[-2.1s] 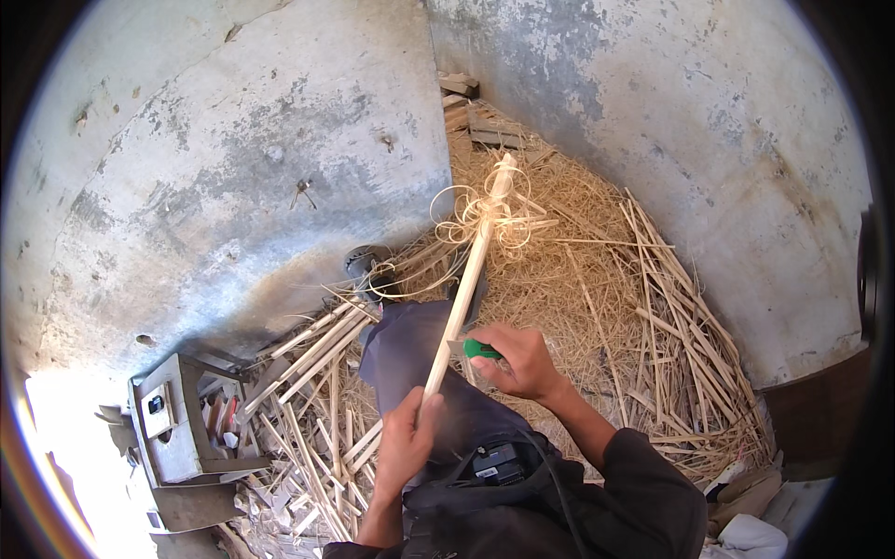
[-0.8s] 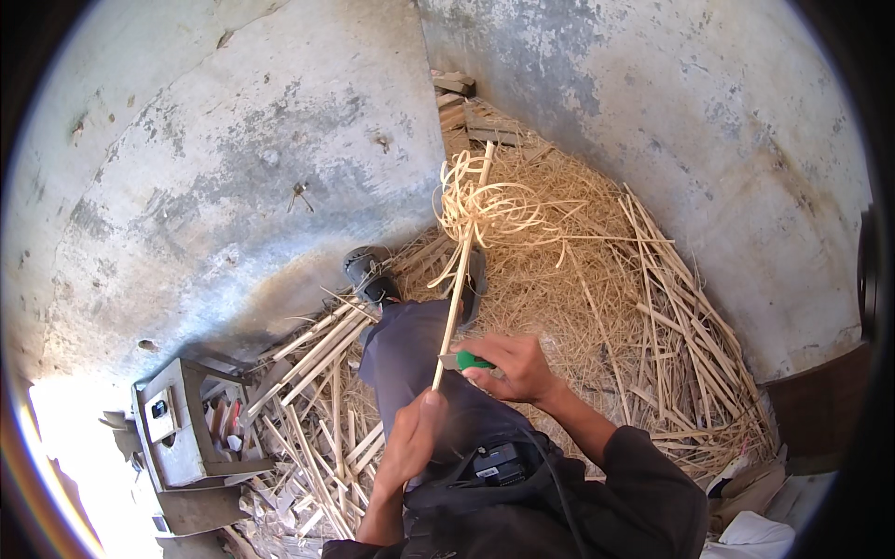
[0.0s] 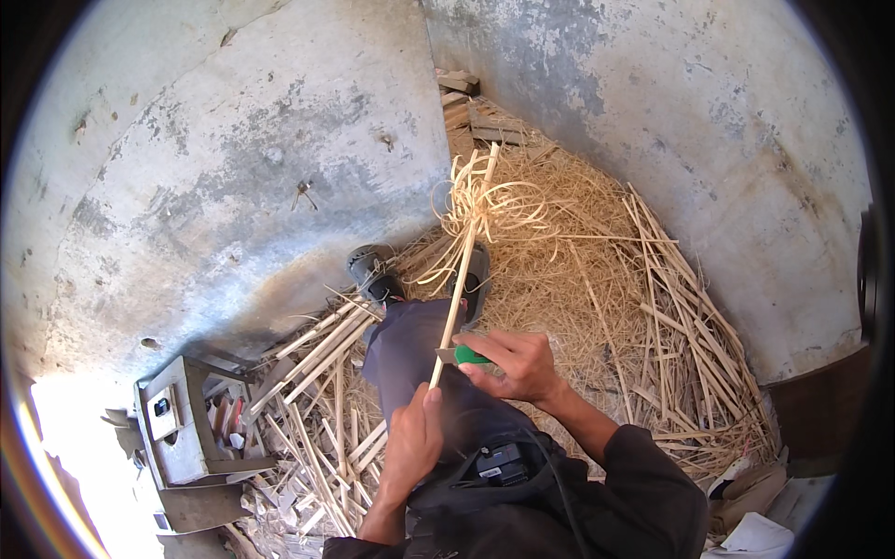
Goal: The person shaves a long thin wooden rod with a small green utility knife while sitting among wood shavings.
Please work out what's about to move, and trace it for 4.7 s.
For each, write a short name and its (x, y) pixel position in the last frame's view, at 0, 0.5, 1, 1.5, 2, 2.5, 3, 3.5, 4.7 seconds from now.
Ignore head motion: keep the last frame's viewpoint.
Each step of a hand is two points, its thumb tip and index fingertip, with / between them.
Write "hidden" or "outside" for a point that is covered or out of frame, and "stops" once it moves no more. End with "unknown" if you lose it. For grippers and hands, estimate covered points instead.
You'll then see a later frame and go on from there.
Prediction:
long wooden rod with curled shavings: (460, 279) (465, 284) (471, 313) (470, 316) (472, 299) (476, 285) (479, 280) (478, 301) (477, 286)
small green utility knife: (470, 356) (479, 343) (513, 286) (518, 290) (505, 320) (481, 348) (488, 343) (512, 318) (485, 340)
left hand: (431, 388)/(437, 408) (436, 396)/(438, 409) (439, 413)/(439, 421) (437, 412)/(439, 426) (438, 398)/(435, 414) (442, 391)/(439, 405) (443, 393)/(444, 408) (444, 406)/(441, 420) (442, 397)/(437, 415)
right hand: (462, 365)/(460, 338) (470, 348)/(472, 323) (499, 292)/(504, 274) (512, 273)/(493, 287) (487, 333)/(484, 312) (471, 359)/(472, 335) (476, 352)/(476, 327) (502, 321)/(503, 302) (476, 350)/(479, 327)

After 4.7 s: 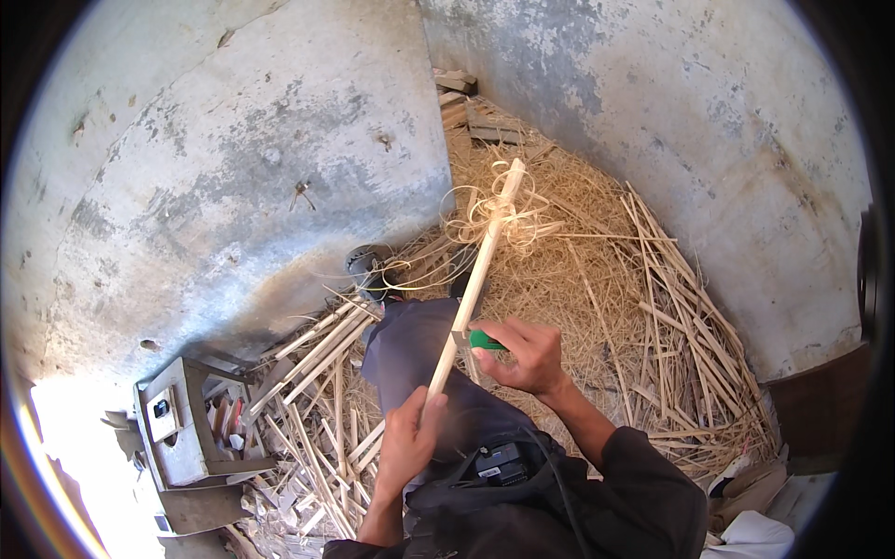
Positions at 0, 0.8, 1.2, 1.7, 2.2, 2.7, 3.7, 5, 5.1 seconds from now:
long wooden rod with curled shavings: (475, 285) (471, 304) (466, 316) (466, 328) (477, 324) (466, 291) (474, 303) (475, 292) (476, 293)
small green utility knife: (484, 340) (497, 323) (498, 316) (519, 290) (527, 299) (498, 342) (519, 258) (612, 248) (599, 261)
left hand: (441, 397)/(436, 414) (438, 408)/(431, 421) (436, 412)/(432, 424) (439, 422)/(438, 430) (445, 413)/(443, 430) (439, 387)/(435, 408) stops
right hand: (475, 349)/(477, 326) (488, 328)/(488, 309) (486, 320)/(489, 300) (502, 291)/(513, 288) (516, 292)/(501, 294) (478, 354)/(480, 335) (507, 260)/(508, 228) (609, 221)/(598, 214) (604, 231)/(588, 227)

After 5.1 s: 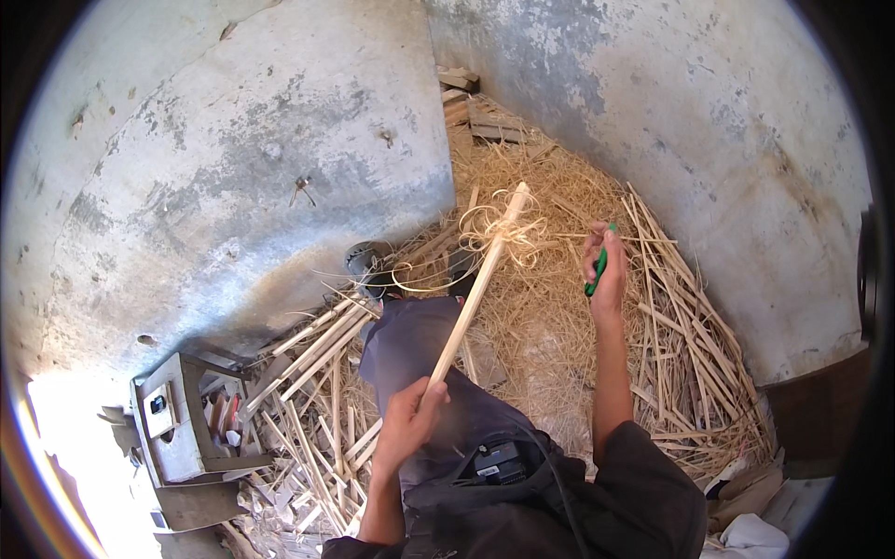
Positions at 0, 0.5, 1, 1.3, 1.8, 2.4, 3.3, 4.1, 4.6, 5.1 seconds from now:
long wooden rod with curled shavings: (477, 292) (471, 278) (483, 276) (483, 274) (482, 277) (479, 290) (470, 320) (472, 288) stops
small green utility knife: (600, 261) (509, 326) (500, 328) (498, 331) (504, 323) (507, 315) (526, 288) (487, 340) (494, 332) (496, 329)
left hand: (441, 384)/(445, 403) (441, 379)/(447, 395) (444, 386)/(448, 399) (444, 386)/(449, 402) (443, 392)/(447, 406) (442, 400)/(444, 413) (440, 414)/(442, 430) (442, 396)/(444, 407) (435, 395)/(448, 392) (436, 394)/(449, 394)
right hand: (606, 232)/(589, 228) (499, 323)/(496, 313) (484, 339)/(489, 312) (483, 344)/(486, 313) (488, 333)/(494, 304) (491, 324)/(498, 298) (509, 284)/(518, 277) (471, 352)/(478, 329) (475, 344)/(485, 322) (478, 339)/(489, 316)

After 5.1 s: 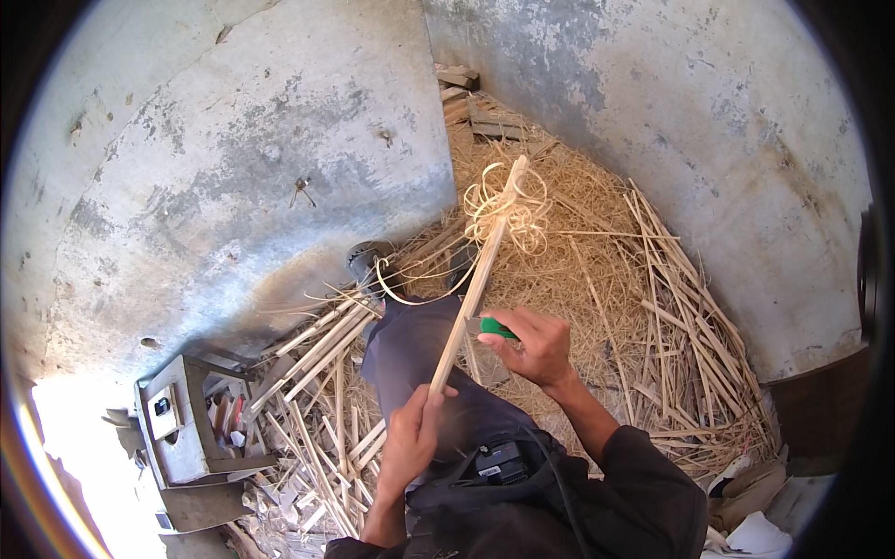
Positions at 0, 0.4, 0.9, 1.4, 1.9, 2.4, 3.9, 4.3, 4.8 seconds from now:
long wooden rod with curled shavings: (477, 284) (477, 287) (477, 305) (472, 319) (467, 302) (472, 288) (476, 294) (470, 284) (464, 284)
small green utility knife: (496, 328) (500, 324) (512, 303) (522, 282) (503, 320) (485, 343) (498, 333) (474, 361) (477, 349)
left hand: (437, 394)/(450, 394) (437, 395)/(450, 396) (440, 406)/(451, 410) (436, 414)/(449, 419) (433, 405)/(446, 418) (435, 398)/(441, 421) (439, 404)/(443, 429) (426, 389)/(434, 424) (427, 391)/(436, 421)
right hand: (478, 339)/(490, 315) (480, 333)/(492, 310) (494, 307)/(504, 289) (502, 278)/(511, 272) (483, 324)/(490, 310) (468, 355)/(479, 333) (480, 343)/(492, 323) (456, 374)/(466, 352) (459, 361)/(473, 340)

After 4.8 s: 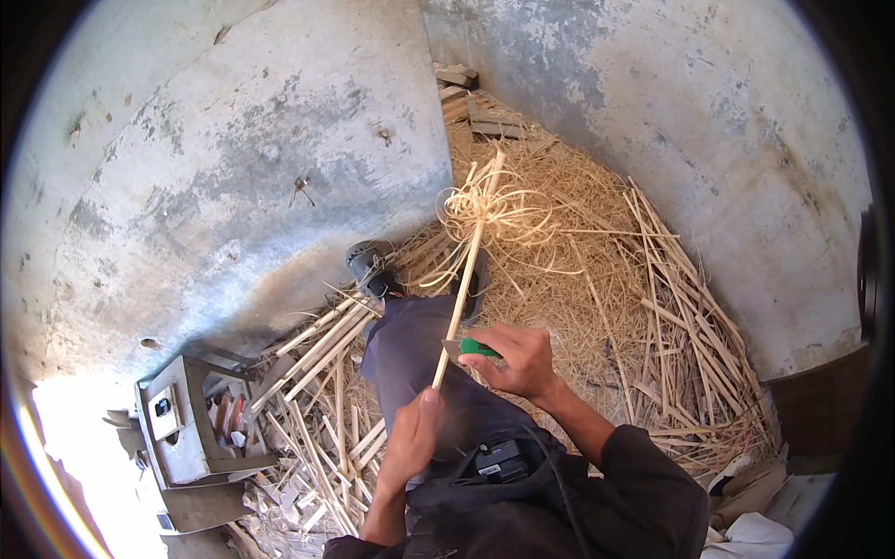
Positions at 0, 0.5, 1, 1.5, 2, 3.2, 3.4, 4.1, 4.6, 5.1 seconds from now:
long wooden rod with curled shavings: (464, 282) (465, 283) (466, 287) (474, 317) (471, 316) (481, 283) (483, 281) (480, 285) (482, 287) (483, 319)
small green utility knife: (477, 348) (478, 345) (483, 336) (522, 285) (521, 284) (491, 343) (494, 342) (493, 339) (494, 339) (526, 296)
left hand: (427, 390)/(436, 420) (430, 390)/(436, 411) (429, 391)/(435, 414) (436, 412)/(439, 423) (437, 410)/(446, 423) (447, 397)/(452, 402) (447, 399)/(448, 404) (446, 401)/(442, 414) (447, 407)/(441, 414) (447, 425)/(442, 432)
right hand: (459, 360)/(473, 339) (460, 357)/(475, 336) (462, 349)/(476, 328) (501, 287)/(514, 271) (508, 274)/(500, 286) (472, 356)/(481, 334) (475, 352)/(484, 331) (472, 350)/(486, 330) (475, 348)/(488, 330) (507, 296)/(518, 285)

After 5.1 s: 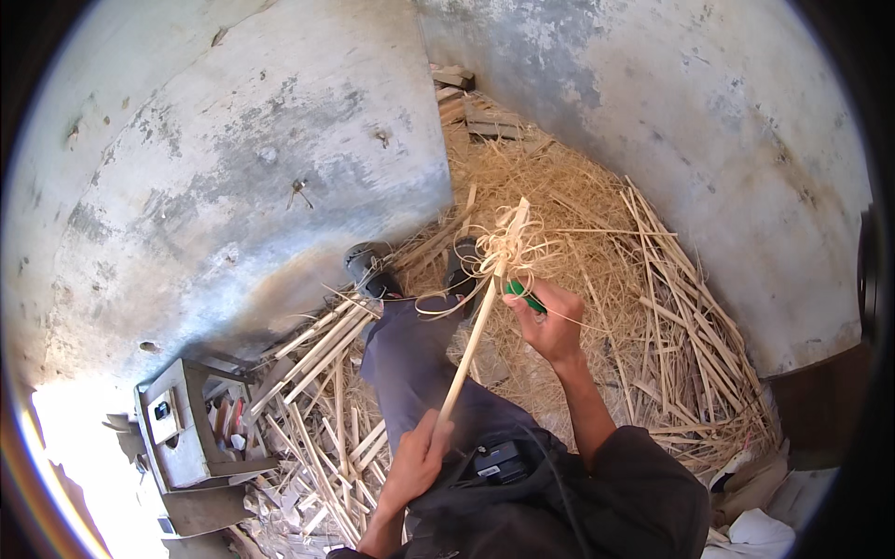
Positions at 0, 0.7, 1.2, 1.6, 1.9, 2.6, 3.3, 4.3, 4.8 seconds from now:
long wooden rod with curled shavings: (481, 319) (472, 291) (495, 281) (533, 275) (540, 266) (513, 228) (495, 228) (506, 285) (501, 251)
small green utility knife: (524, 295) (505, 332) (512, 306) (573, 266) (560, 284) (504, 349) (492, 348) (547, 266) (494, 346)
left hand: (447, 425)/(442, 432) (445, 403)/(443, 406) (452, 390)/(443, 373) (431, 410)/(440, 398) (443, 406)/(460, 406) (449, 401)/(454, 412) (439, 408)/(441, 408) (447, 430)/(444, 435) (450, 407)/(447, 408)
right hand: (506, 296)/(516, 285) (482, 337)/(473, 325) (483, 305)/(462, 313) (557, 247)/(530, 253) (566, 260)/(538, 250) (483, 365)/(485, 341) (477, 362)/(477, 334) (528, 264)/(535, 251) (475, 358)/(483, 331)

